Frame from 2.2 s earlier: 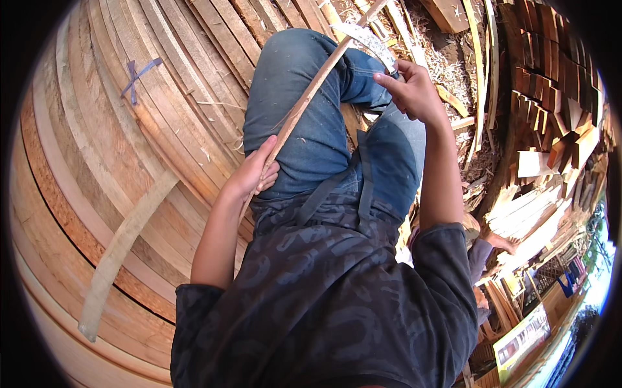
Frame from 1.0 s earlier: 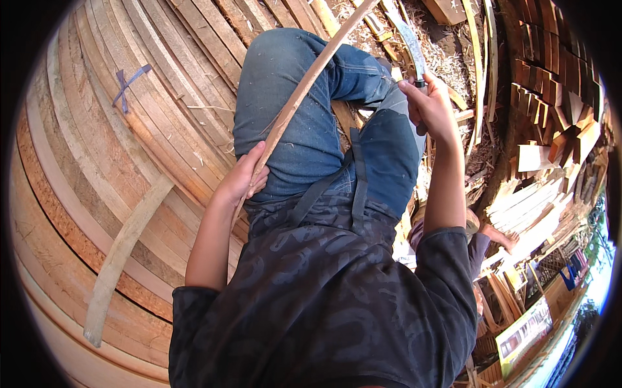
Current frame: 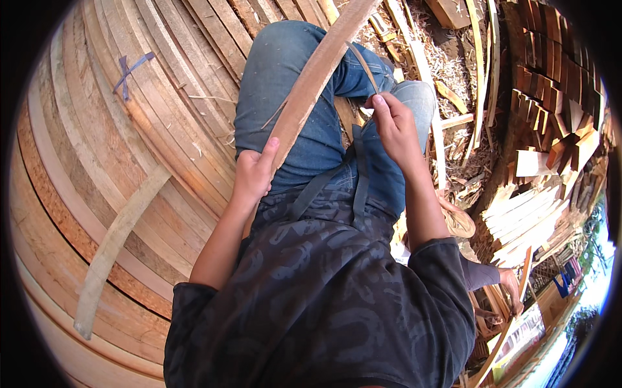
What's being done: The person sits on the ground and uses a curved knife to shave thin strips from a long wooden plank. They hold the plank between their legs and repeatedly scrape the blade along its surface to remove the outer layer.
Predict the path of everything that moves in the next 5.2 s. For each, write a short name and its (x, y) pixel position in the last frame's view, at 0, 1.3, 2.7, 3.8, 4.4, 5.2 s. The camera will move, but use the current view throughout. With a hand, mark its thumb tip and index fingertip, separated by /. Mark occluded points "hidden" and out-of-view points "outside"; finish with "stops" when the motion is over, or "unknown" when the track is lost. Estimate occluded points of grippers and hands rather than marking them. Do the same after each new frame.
long wooden plank: (310, 87) (306, 96) (310, 94) (306, 96) stops
curved knife: (368, 73) (357, 58) (388, 55) (369, 58) (397, 32) (430, 56)
right hand: (373, 98)/(369, 108) (368, 74)/(396, 84) (393, 77)/(409, 95) (376, 72)/(402, 91) (400, 48)/(420, 65) (433, 68)/(437, 88)

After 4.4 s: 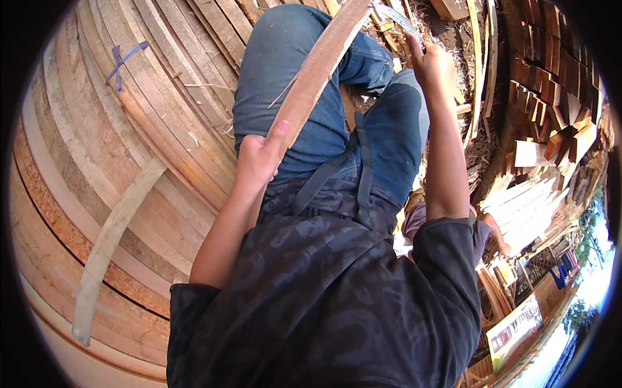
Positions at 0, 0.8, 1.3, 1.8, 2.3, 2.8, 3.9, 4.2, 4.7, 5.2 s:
long wooden plank: (308, 85) (307, 81) (291, 81) (295, 78) (288, 80) (296, 73) (307, 79) (308, 80) (306, 77) (309, 72)
curved knife: (401, 21) (434, 46) (358, 29) (440, 11) (352, 9) (436, 36) (360, 70) (363, 68) (361, 57) (411, 27)
left hand: (284, 121)/(272, 164) (267, 118)/(257, 162) (257, 113)/(241, 156) (255, 115)/(240, 156) (253, 117)/(242, 158) (254, 117)/(241, 159) (272, 131)/(257, 154) (275, 130)/(258, 153) stops
right hand: (405, 37)/(423, 54) (437, 58)/(440, 77) (362, 44)/(385, 60) (434, 20)/(433, 45) (359, 23)/(383, 37) (437, 44)/(437, 68) (368, 82)/(383, 101) (368, 81)/(395, 99) (365, 68)/(392, 79) (413, 41)/(417, 60)

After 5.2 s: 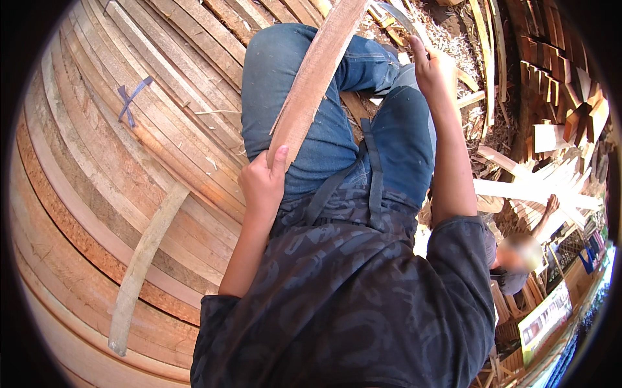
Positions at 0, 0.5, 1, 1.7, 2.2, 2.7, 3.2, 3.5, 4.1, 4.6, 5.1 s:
long wooden plank: (310, 85) (308, 86) (314, 84) (314, 75) (308, 79) (305, 90) (300, 94) (301, 86) (306, 95) (301, 89) (304, 85)
curved knife: (405, 22) (367, 40) (450, 15) (470, 4) (403, 47) (349, 75) (322, 74) (323, 54) (338, 75) (324, 55) (393, 40)
left hand: (285, 146)/(275, 167) (285, 145)/(276, 165) (285, 145)/(275, 166) (282, 145)/(273, 163) (291, 159)/(280, 170) (291, 164)/(291, 167) (294, 159)/(290, 155) (293, 156)/(289, 157) (293, 159)/(291, 160) (295, 155)/(293, 150) (293, 156)/(294, 158)
right hand: (409, 37)/(418, 56) (375, 45)/(401, 56) (447, 24)/(452, 46) (468, 12)/(472, 36) (402, 64)/(403, 86) (355, 89)/(367, 105) (327, 88)/(358, 96) (340, 59)/(363, 73) (346, 87)/(369, 101) (329, 62)/(356, 67) (398, 54)/(406, 75)

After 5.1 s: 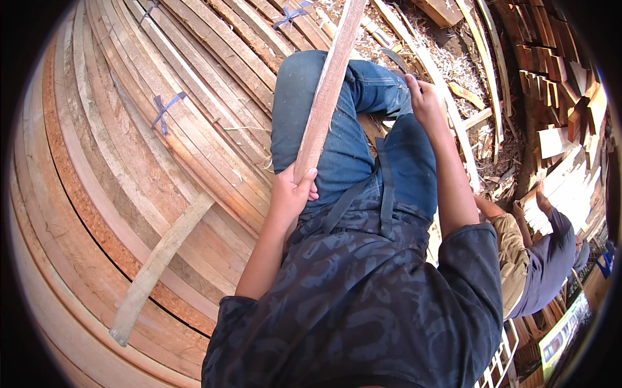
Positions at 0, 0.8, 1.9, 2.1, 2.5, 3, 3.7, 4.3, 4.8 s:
long wooden plank: (324, 105) (319, 107) (319, 109) (328, 105) (327, 111) (313, 118) (333, 113) stops
curved knife: (398, 62) (340, 76) (339, 76) (424, 43) (408, 65) (356, 91) (365, 110) (396, 70) (371, 104)
left hand: (314, 168)/(314, 171) (314, 162)/(312, 167) (316, 161)/(313, 166) (317, 164)/(316, 166) (313, 168)/(310, 172) (299, 169)/(289, 169) (306, 162)/(289, 177) (308, 158)/(293, 173) (308, 157)/(295, 173)
right hand: (404, 74)/(413, 94) (342, 87)/(366, 91) (347, 80)/(370, 88) (425, 52)/(426, 64) (409, 81)/(411, 99) (363, 105)/(377, 117) (372, 122)/(394, 132) (401, 87)/(417, 97) (380, 118)/(400, 129)

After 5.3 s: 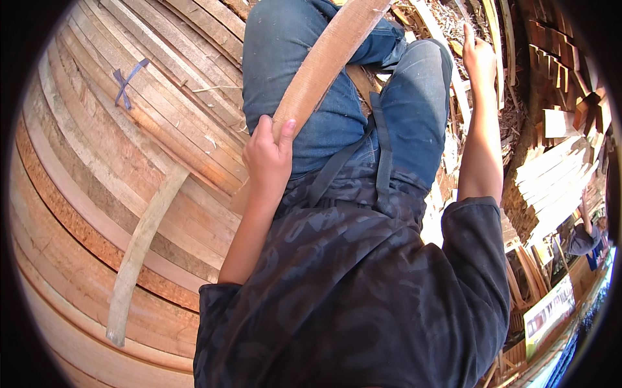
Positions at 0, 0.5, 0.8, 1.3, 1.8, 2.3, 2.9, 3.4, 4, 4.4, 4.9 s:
long wooden plank: (319, 71) (309, 70) (313, 67) (309, 72) (306, 76) (310, 70) (302, 73) (306, 73) stops
curved knife: (463, 12) (364, 37) (362, 41) (360, 47) (358, 52) (436, 14) (364, 56) (359, 45) (456, 25) (364, 45) (401, 13)
left hand: (293, 120)/(275, 136) (292, 117)/(274, 134) (294, 116)/(276, 132) (290, 118)/(274, 135) (291, 116)/(274, 134) (294, 118)/(275, 135) (271, 112)/(284, 133) (278, 111)/(278, 136) (274, 108)/(282, 126) (276, 107)/(280, 133) (281, 105)/(279, 131)
right hand: (461, 29)/(467, 45) (374, 49)/(401, 60) (430, 1)/(440, 15) (370, 64)/(400, 75) (367, 65)/(397, 72) (425, 14)/(438, 19) (372, 76)/(387, 91) (365, 60)/(397, 69) (451, 33)/(457, 49) (372, 63)/(400, 75) (395, 25)/(417, 38)

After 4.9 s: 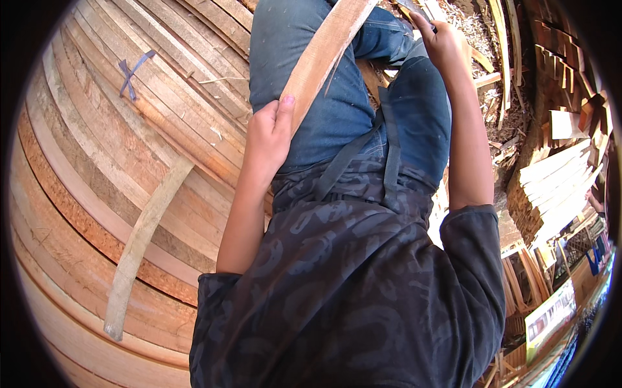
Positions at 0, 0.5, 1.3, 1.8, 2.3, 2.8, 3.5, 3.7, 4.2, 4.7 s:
long wooden plank: (317, 58) (319, 56) (322, 52) (321, 55) (321, 55) (323, 50) (327, 47) (331, 42) (327, 44) (309, 52)
curved knife: (412, 8) (408, 8) (429, 10) (428, 4) (393, 3) (443, 1) (445, 8) (458, 8) (484, 8) (414, 32)
left hand: (290, 93)/(286, 120) (286, 94)/(284, 120) (286, 92)/(284, 120) (285, 91)/(283, 120) (287, 88)/(283, 119) (284, 87)/(285, 119) (283, 87)/(283, 119) (284, 84)/(284, 117) (281, 85)/(282, 120) (265, 86)/(263, 121)
right hand: (407, 19)/(429, 34) (406, 21)/(427, 30) (409, 6)/(431, 25) (422, 16)/(442, 27) (427, 7)/(447, 13) (443, 6)/(456, 12) (449, 18)/(460, 24) outside/(467, 5) (482, 14)/(490, 27) (411, 51)/(407, 76)

